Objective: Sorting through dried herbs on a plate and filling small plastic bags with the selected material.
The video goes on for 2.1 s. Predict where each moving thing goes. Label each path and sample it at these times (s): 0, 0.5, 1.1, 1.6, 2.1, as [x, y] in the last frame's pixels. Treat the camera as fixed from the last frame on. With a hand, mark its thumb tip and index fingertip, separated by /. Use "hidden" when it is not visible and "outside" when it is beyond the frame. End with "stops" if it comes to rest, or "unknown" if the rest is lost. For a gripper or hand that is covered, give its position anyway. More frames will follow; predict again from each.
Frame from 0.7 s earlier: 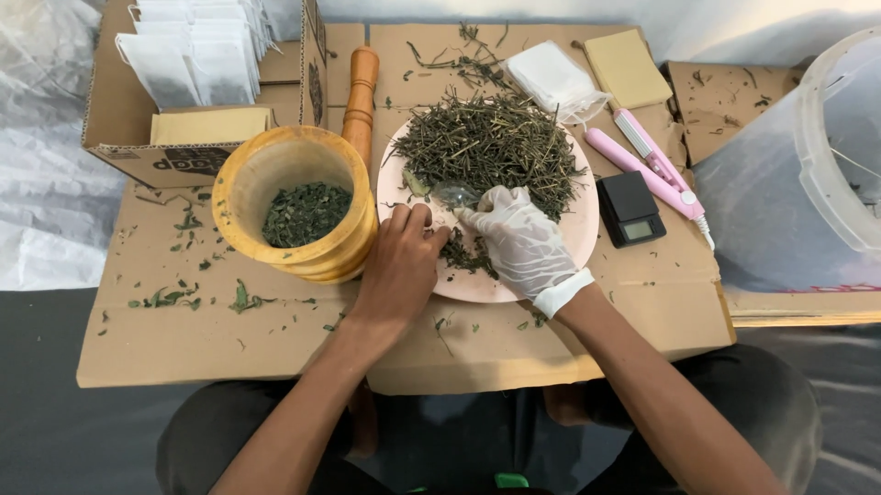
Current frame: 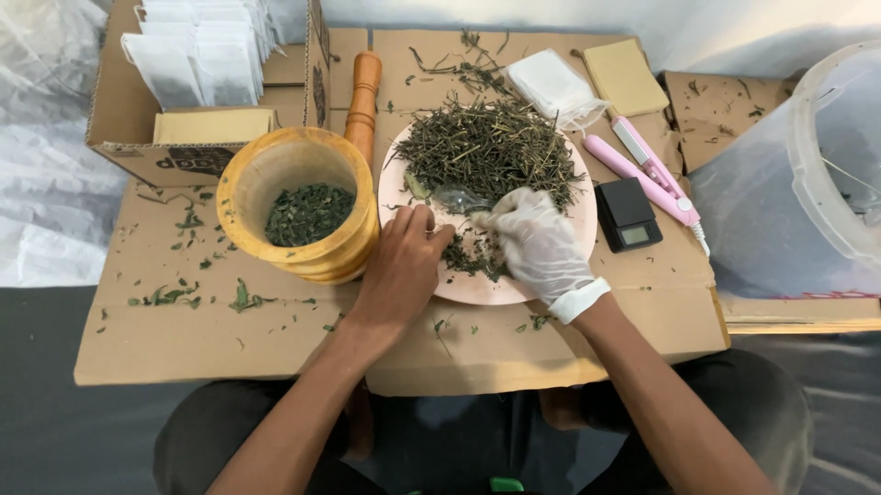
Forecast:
small clump of dried herb leaves: [464, 257] [464, 257] [441, 251] [437, 253] [455, 201]
left hand: [434, 242]/[448, 240] [424, 242]/[435, 235] [408, 251]/[436, 211] [409, 258]/[430, 223] [415, 234]/[438, 228]
right hand: [487, 230]/[483, 232] [467, 252]/[454, 240] [435, 267]/[425, 228] [446, 259]/[436, 246] [462, 206]/[461, 199]

